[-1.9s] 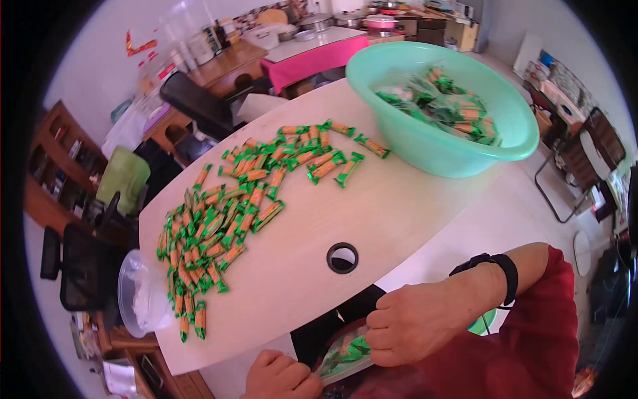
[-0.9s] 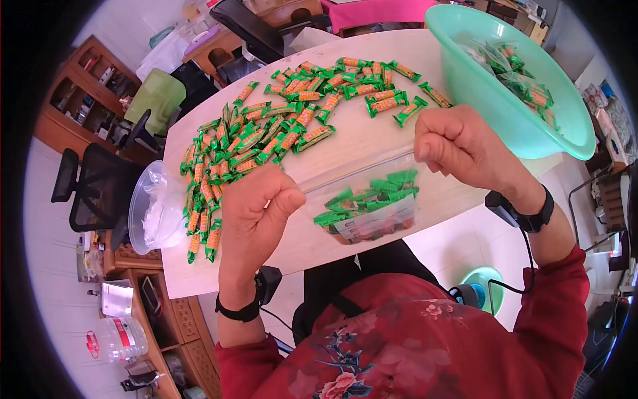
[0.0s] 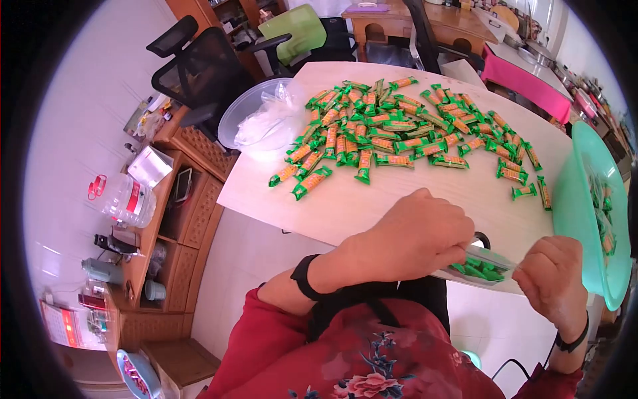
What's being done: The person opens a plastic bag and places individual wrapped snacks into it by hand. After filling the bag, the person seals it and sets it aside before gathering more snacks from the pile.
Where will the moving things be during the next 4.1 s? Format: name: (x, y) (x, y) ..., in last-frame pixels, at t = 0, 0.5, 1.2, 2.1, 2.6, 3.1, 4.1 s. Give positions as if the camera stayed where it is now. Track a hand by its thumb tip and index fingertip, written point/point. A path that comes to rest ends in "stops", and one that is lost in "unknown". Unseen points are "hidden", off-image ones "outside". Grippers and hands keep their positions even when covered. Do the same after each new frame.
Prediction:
filled clear zip bag of snacks: (480, 267) (609, 200) hidden hidden hidden hidden hidden
clear zip bag with white label: hidden hidden hidden (272, 113) (256, 69) (451, 221) (435, 230)
left hand: (458, 257)/(453, 248) (385, 218)/(381, 214) (246, 106)/(244, 106) (259, 118)/(261, 115) (247, 86)/(248, 80) (408, 237)/(416, 231) (405, 236)/(409, 231)

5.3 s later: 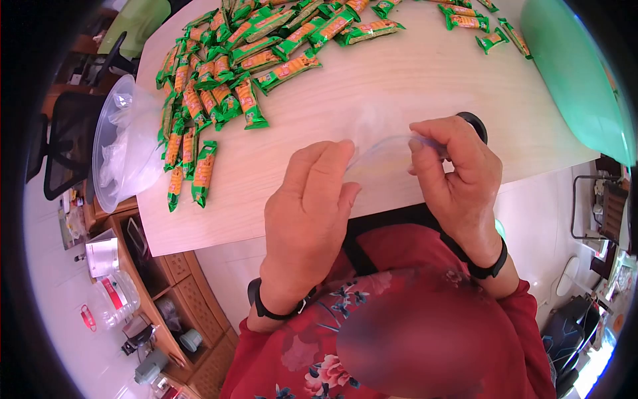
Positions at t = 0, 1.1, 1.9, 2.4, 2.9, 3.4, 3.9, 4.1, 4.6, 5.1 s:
clear zip bag with white label: (384, 135) (374, 200) (431, 191) (459, 204) (438, 205) (390, 137) (396, 138) (395, 131) (397, 137) (400, 135)
green and orange wrapped snack: (203, 173) (203, 173) (203, 173) (203, 173) (203, 173) (205, 167) (227, 170) (365, 232) (388, 193) (372, 154)
left hand: (349, 180)/(348, 144) (335, 263)/(310, 238) (371, 201)/(382, 194) (346, 231)/(376, 235) (360, 237)/(377, 238) (205, 194)/(193, 177) (229, 205)/(214, 186) (338, 260)/(336, 245) (368, 223)/(375, 212) (367, 195)/(376, 182)
right hand: (413, 146)/(417, 129) (449, 175)/(436, 146) (470, 197)/(468, 167) (499, 211)/(521, 224) (493, 215)/(516, 225) (437, 161)/(449, 162) (437, 164)/(451, 169) (434, 163)/(450, 171) (435, 170)/(452, 177) (432, 174)/(443, 170)

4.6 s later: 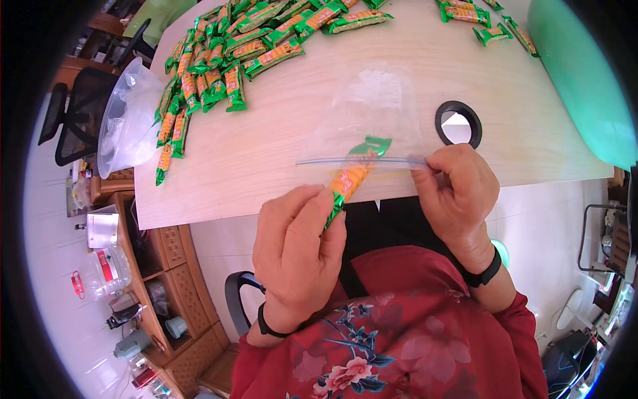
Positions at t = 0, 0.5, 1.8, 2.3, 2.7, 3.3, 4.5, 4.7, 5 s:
clear zip bag with white label: (369, 120) (373, 118) (367, 119) (370, 121) (370, 115) (363, 113) (366, 106) (364, 107) (369, 104)
green and orange wrapped snack: (351, 178) (339, 136) (342, 145) (330, 100) (327, 86) (338, 80) stops
green and orange wrapped snack: (234, 88) (234, 88) (234, 88) (234, 88) (234, 88) (234, 88) (358, 206) (362, 180) (365, 117)
left hand: (328, 210)/(325, 192) (333, 181)/(336, 163) (359, 181)/(362, 144) (329, 150)/(331, 116) (320, 131)/(327, 102) (306, 138)/(302, 95) (344, 269)/(346, 254) (351, 240)/(356, 232) (356, 177)/(366, 158)
right hand: (414, 160)/(432, 167) (411, 165)/(422, 158) (413, 167)/(424, 164) (416, 172)/(425, 175) (409, 169)/(428, 183) (412, 172)/(426, 180) (410, 162)/(429, 171) (408, 165)/(426, 174) (409, 165)/(428, 177)

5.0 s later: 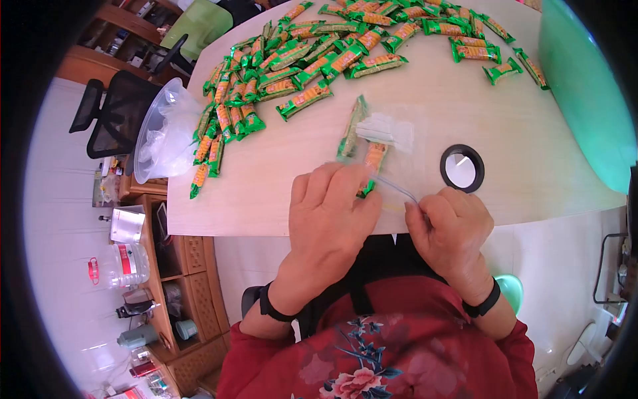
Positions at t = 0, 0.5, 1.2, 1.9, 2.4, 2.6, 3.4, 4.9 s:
clear zip bag with white label: (381, 150) (383, 145) (385, 144) (388, 143) (386, 149) (388, 144) (400, 140) (419, 140)
green and orange wrapped snack: (373, 165) (380, 142) stops
green and orange wrapped snack: (304, 101) (316, 145) (339, 234) (394, 158) stops
green and orange wrapped snack: (215, 156) (215, 156) (215, 156) (215, 156) (217, 150) (247, 172) (408, 179) (445, 129)
left hand: (365, 213)/(374, 198) (332, 137)/(343, 117) (318, 276)/(323, 263) (357, 189)/(364, 181) (227, 175)/(223, 160) (244, 198)/(245, 186) (387, 221)/(398, 193) (394, 198)/(417, 174)
right hand: (413, 205)/(428, 216) (418, 205)/(434, 219) (416, 204)/(432, 217) (416, 205)/(432, 218) (418, 205)/(432, 216) (416, 203)/(433, 216) (417, 207)/(435, 219) (425, 203)/(440, 211)

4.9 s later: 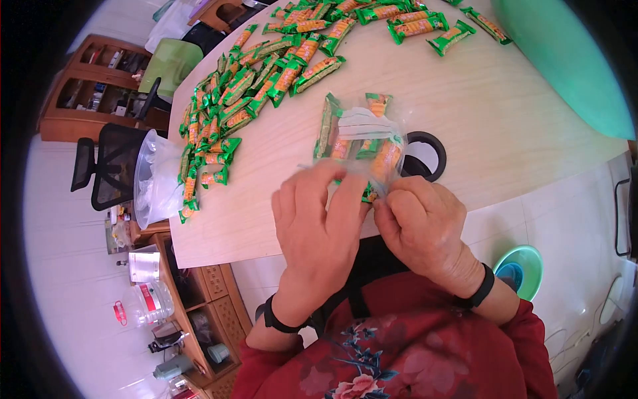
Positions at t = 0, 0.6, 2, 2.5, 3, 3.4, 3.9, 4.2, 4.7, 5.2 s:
clear zip bag with white label: (361, 142) (372, 136) (351, 143) (351, 143) (351, 141) (356, 142) (349, 146) (346, 144) (349, 142) (354, 136)
green and orange wrapped snack: (188, 210) (188, 210) (239, 220) (279, 261) (323, 194) (324, 156) hidden hidden hidden hidden
green and orange wrapped snack: (214, 178) (214, 178) (214, 178) (214, 178) (214, 178) (214, 178) (214, 178) (214, 178) (334, 233) (344, 160)
left hand: (349, 205)/(359, 180) (349, 164)/(366, 118) (264, 237)/(261, 232) (263, 274)/(267, 285) (340, 220)/(331, 230) (328, 177)/(325, 169) (317, 176)/(314, 137) (239, 189)/(229, 170) (341, 277)/(344, 272) (350, 217)/(359, 203)
right hand: (383, 204)/(396, 210) (390, 205)/(400, 204) (388, 197)/(386, 181) (384, 198)/(387, 186) (386, 198)/(389, 187) (386, 199)/(388, 185) (394, 193)/(393, 185) stops

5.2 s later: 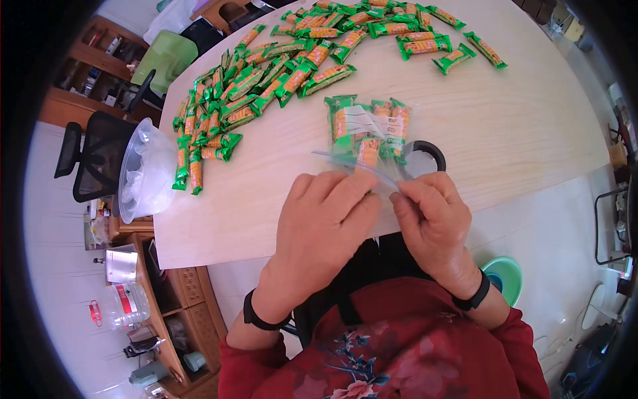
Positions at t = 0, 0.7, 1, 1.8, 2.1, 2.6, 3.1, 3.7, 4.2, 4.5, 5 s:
clear zip bag with white label: (366, 140) (380, 137) (379, 140) (365, 146) (365, 144) (371, 141) (379, 139) (387, 143) (395, 137) (382, 139) (378, 140)
green and orange wrapped snack: (367, 158) (378, 141) hidden hidden hidden hidden hidden hidden hidden hidden hidden
green and orange wrapped snack: (214, 154) (214, 154) (214, 154) (230, 177) (255, 179) (327, 233) (383, 203) (388, 168) (396, 139) hidden hidden
green and orange wrapped snack: (223, 141) (223, 141) (223, 141) (223, 141) (223, 141) (223, 141) (223, 141) (223, 141) (223, 141) (223, 141) (245, 149)
left hand: (359, 215)/(370, 201) (360, 171)/(370, 129) (354, 158)/(373, 126) (238, 192)/(238, 162) (260, 216)/(261, 207) (315, 271)/(310, 275) (365, 253)/(367, 250) (383, 210)/(389, 205) (384, 160)/(399, 133) (369, 177)/(369, 134) (243, 176)/(241, 148)
right hand: (395, 196)/(400, 186) (401, 199)/(403, 186) (401, 206)/(402, 191) (402, 197)/(402, 186) (400, 196)/(402, 187) (399, 196)/(401, 185) (407, 193)/(414, 179) (408, 208)/(408, 196) (409, 207)/(412, 193) (412, 196)/(414, 186) (407, 199)/(411, 194)

